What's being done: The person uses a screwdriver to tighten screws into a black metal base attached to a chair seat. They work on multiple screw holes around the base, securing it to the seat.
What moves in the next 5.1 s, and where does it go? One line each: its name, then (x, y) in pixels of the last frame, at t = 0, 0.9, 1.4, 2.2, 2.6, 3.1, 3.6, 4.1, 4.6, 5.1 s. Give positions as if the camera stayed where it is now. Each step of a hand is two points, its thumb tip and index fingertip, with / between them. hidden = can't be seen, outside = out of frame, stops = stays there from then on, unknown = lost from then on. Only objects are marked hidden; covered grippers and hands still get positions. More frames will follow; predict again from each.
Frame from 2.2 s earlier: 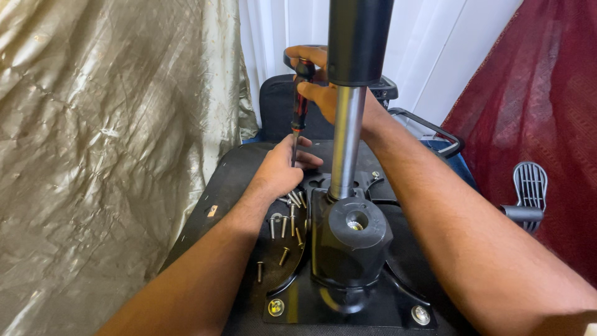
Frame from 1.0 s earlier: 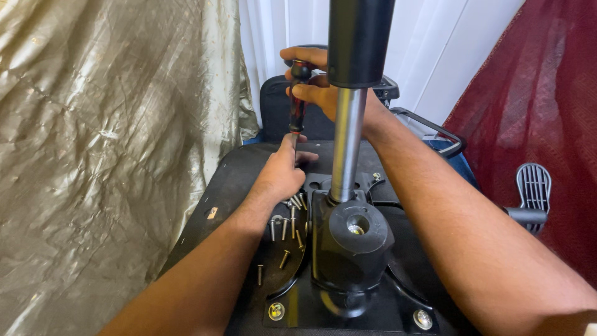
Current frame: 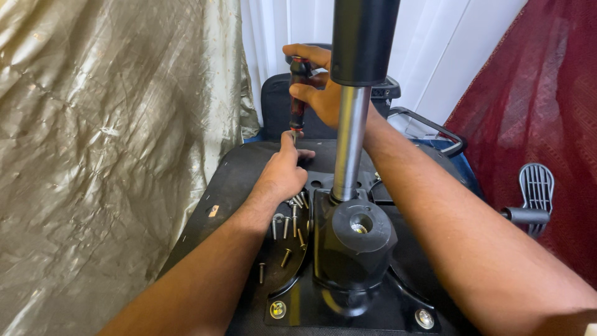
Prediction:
right hand: (292, 89)/(284, 49) (293, 88)/(287, 54) (292, 85)/(278, 50) (288, 91)/(285, 58) (292, 94)/(283, 53) (285, 99)/(281, 59) (291, 84)/(285, 52) (289, 90)/(285, 53) (294, 90)/(289, 61) (298, 94)/(293, 59)

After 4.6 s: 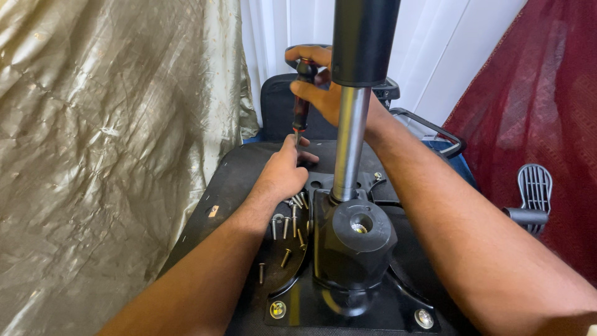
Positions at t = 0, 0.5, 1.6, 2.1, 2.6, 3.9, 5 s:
left hand: (297, 172)/(304, 142) (296, 173)/(304, 143) (288, 165)/(297, 156) stops
right hand: (295, 90)/(291, 61) (300, 94)/(295, 59) (310, 86)/(305, 53) (302, 88)/(313, 66) (306, 84)/(300, 49) (305, 90)/(286, 56) (299, 92)/(293, 56)

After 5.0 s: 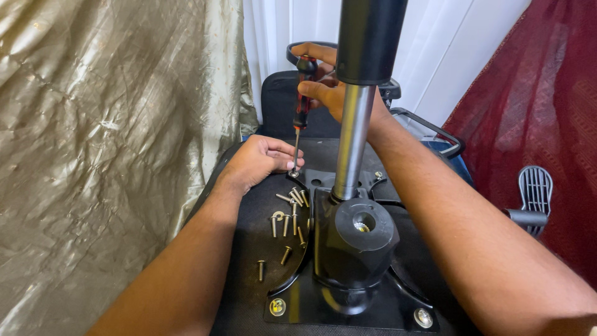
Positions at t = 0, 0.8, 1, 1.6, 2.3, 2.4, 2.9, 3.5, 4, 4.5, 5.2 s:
red and black screwdriver: (301, 111) (307, 111) (306, 111) (301, 114) (299, 116) (303, 115) (311, 113) (310, 111) (318, 113) (318, 113) (311, 114)
right hand: (301, 88)/(295, 50) (296, 90)/(314, 55) (296, 87)/(310, 54) (302, 95)/(292, 60) (288, 96)/(296, 64) (289, 93)/(301, 63) (296, 87)/(315, 69) (314, 87)/(312, 56) (310, 87)/(326, 69) (312, 81)/(326, 61) (302, 83)/(310, 57)

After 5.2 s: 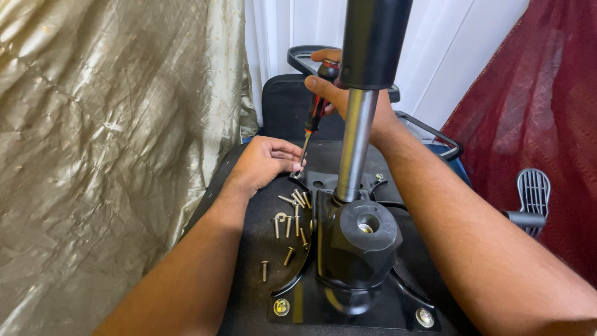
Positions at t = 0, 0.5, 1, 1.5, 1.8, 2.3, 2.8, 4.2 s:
red and black screwdriver: (315, 114) (310, 114) (303, 115) (307, 112) (302, 114) (301, 115) (299, 116) (305, 116)
right hand: (308, 82)/(315, 56) (306, 84)/(305, 56) (300, 89)/(296, 56) (301, 84)/(305, 54) (299, 89)/(296, 50) (305, 95)/(291, 51) (300, 93)/(289, 55) (309, 91)/(301, 56)

